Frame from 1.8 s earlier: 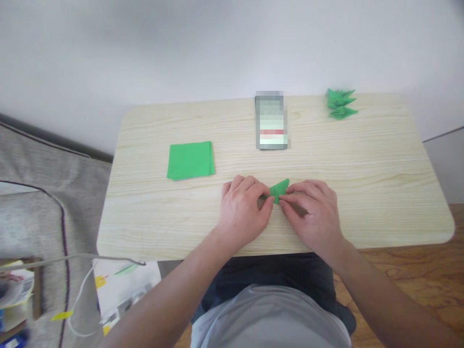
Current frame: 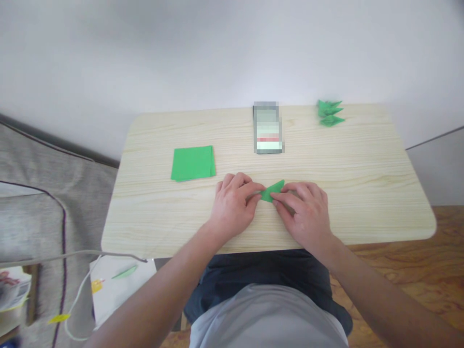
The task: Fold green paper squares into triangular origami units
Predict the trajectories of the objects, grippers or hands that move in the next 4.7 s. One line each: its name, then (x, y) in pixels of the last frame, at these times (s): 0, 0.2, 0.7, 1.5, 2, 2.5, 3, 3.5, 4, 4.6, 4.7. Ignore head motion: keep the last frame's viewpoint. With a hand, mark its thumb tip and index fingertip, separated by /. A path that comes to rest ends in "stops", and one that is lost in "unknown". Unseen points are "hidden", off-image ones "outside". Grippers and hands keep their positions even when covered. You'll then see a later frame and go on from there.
folded green origami paper: (272, 191) (272, 191) (272, 190) (270, 192) (272, 194) (273, 192) (275, 179) (282, 126) (264, 61) (267, 56) (266, 47)
left hand: (257, 195)/(265, 190) (255, 194)/(263, 190) (256, 200)/(267, 199) (255, 210)/(269, 203) (257, 208)/(268, 203) (257, 206)/(268, 202) (265, 191)/(260, 174) (271, 120)/(272, 116) (262, 38)/(266, 37) (257, 37)/(261, 35) (268, 48)/(265, 26)
right hand: (278, 201)/(273, 197) (278, 201)/(273, 197) (274, 199)/(274, 197) (279, 200)/(275, 196) (282, 200)/(278, 184) (281, 196)/(282, 186) (280, 186)/(292, 179) (267, 141)/(275, 133) (278, 40)/(286, 40) (277, 83)/(274, 64) (279, 79)/(278, 56)

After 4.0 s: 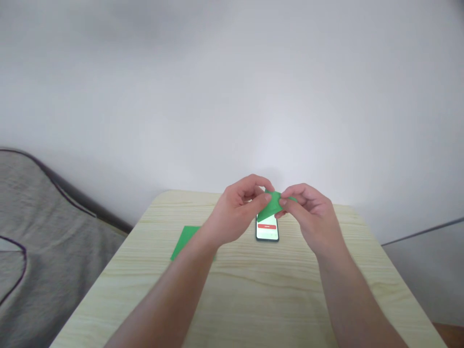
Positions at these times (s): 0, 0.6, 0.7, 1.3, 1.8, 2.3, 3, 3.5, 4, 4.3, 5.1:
folded green origami paper: (272, 205) (274, 209) (274, 207) (276, 205) (276, 207) (276, 205) (279, 207) (278, 204) (280, 198) stops
left hand: (271, 197)/(274, 194) (269, 203)/(271, 201) (275, 211)/(274, 201) (281, 221)/(276, 198) (282, 219)/(277, 204) (282, 217)/(277, 201) (288, 218)/(278, 203) (288, 216)/(279, 203) (283, 211)/(274, 206) (282, 211)/(275, 208) (280, 208)/(273, 206)
right hand: (280, 199)/(284, 197) (279, 222)/(278, 211) (280, 222)/(280, 210) (285, 218)/(287, 206) (288, 219)/(288, 210) (288, 218)/(287, 207) (290, 217)/(291, 210) (291, 212)/(290, 208) (292, 211)/(291, 208) (292, 210)/(294, 210) (291, 209)/(297, 211)

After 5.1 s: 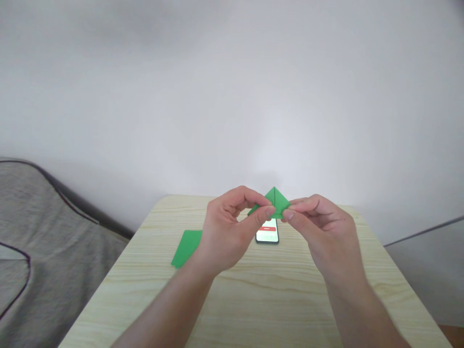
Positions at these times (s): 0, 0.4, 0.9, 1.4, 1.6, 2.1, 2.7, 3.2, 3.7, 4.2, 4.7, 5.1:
folded green origami paper: (275, 203) (279, 204) (287, 204) (290, 204) (290, 206) (280, 208) (273, 206) (269, 205) (270, 207) (275, 209) (284, 209) (283, 211)
left hand: (274, 210)/(268, 208) (274, 217)/(268, 209) (274, 221)/(271, 212) (277, 221)/(276, 218) (276, 219)/(271, 210) (267, 213)/(259, 208) (273, 219)/(266, 193) (274, 219)/(268, 211) (274, 220)/(269, 214) (276, 223)/(276, 218) (278, 229)/(273, 214) (271, 219)/(268, 211)
right hand: (286, 211)/(292, 213) (289, 209)/(296, 212) (285, 217)/(285, 215) (283, 219)/(285, 218) (283, 217)/(290, 219) (291, 218)/(288, 201) (287, 223)/(290, 219) (290, 221)/(290, 216) (292, 218)/(295, 217) stops

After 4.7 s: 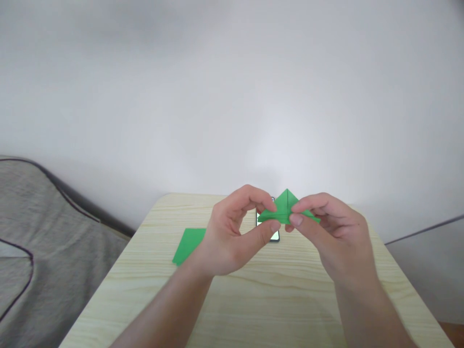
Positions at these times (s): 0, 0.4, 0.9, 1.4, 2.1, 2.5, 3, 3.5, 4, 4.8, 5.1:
folded green origami paper: (286, 207) (284, 209) (283, 207) (286, 212) (283, 226) (283, 225) (281, 224) (280, 223) (281, 224) (282, 221) (288, 226)
left hand: (280, 228)/(275, 212) (273, 217)/(270, 210) (269, 214)/(275, 214) (279, 222)/(280, 214) (280, 221)/(279, 215) (276, 218)/(277, 217) (270, 216)/(274, 217) (267, 213)/(271, 214) (270, 219)/(279, 223) (264, 213)/(262, 208) (270, 218)/(266, 215)
right hand: (292, 217)/(295, 214) (294, 215)/(296, 213) (300, 213)/(300, 210) (306, 200)/(297, 210) (289, 218)/(291, 216) (297, 215)/(297, 213) (301, 216)/(301, 217) (304, 216)/(315, 218) (296, 212)/(302, 212) (298, 211)/(297, 217) (291, 215)/(292, 220)

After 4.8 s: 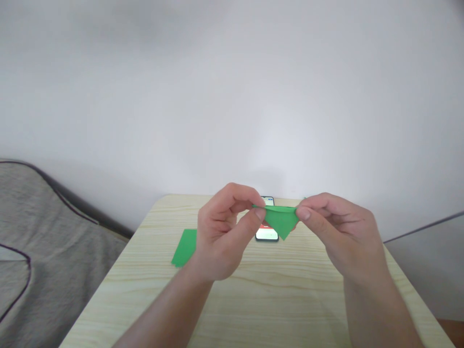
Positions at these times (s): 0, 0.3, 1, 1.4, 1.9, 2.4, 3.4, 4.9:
folded green origami paper: (281, 219) (287, 225) (287, 222) (286, 220) (282, 215) (278, 212) (284, 222) (280, 200)
left hand: (264, 212)/(261, 207) (269, 217)/(265, 214) (281, 220)/(282, 219) (278, 221)/(279, 221) (273, 219)/(274, 218) (267, 213)/(265, 213) (277, 214)/(274, 222) (281, 207)/(269, 223)
right hand: (298, 209)/(297, 216) (291, 213)/(291, 219) (291, 217)/(291, 220) (294, 217)/(291, 217) (303, 214)/(301, 207) (302, 213)/(300, 206) (290, 219)/(288, 222) (286, 205)/(285, 217)

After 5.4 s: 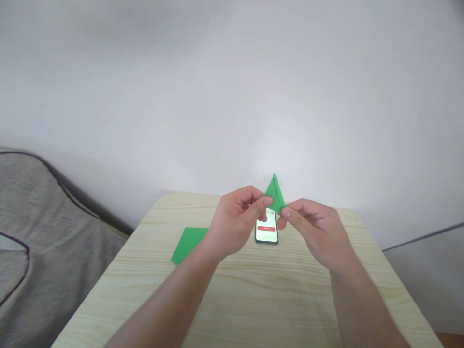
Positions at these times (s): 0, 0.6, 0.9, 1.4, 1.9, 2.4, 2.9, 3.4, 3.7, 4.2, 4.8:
folded green origami paper: (276, 196) (281, 210) (281, 212) (281, 210) (283, 213) (284, 213) (293, 218) (300, 233) (301, 233) (299, 231) (286, 217)
left hand: (274, 200)/(268, 211) (275, 204)/(276, 217) (277, 205)/(276, 215) (279, 205)/(278, 198) (282, 207)/(281, 203) (281, 208)/(278, 201) (290, 227)/(288, 206) (296, 241)/(298, 217) (296, 236)/(297, 218) (289, 227)/(295, 214) (276, 204)/(278, 208)
right hand: (284, 210)/(281, 221) (289, 212)/(286, 223) (290, 214)/(287, 224) (289, 217)/(285, 225) (290, 216)/(286, 227) (288, 211)/(282, 215) (288, 211)/(280, 218) (277, 227)/(282, 205) (279, 221)/(289, 196) (290, 222)/(290, 215) (293, 210)/(281, 207)

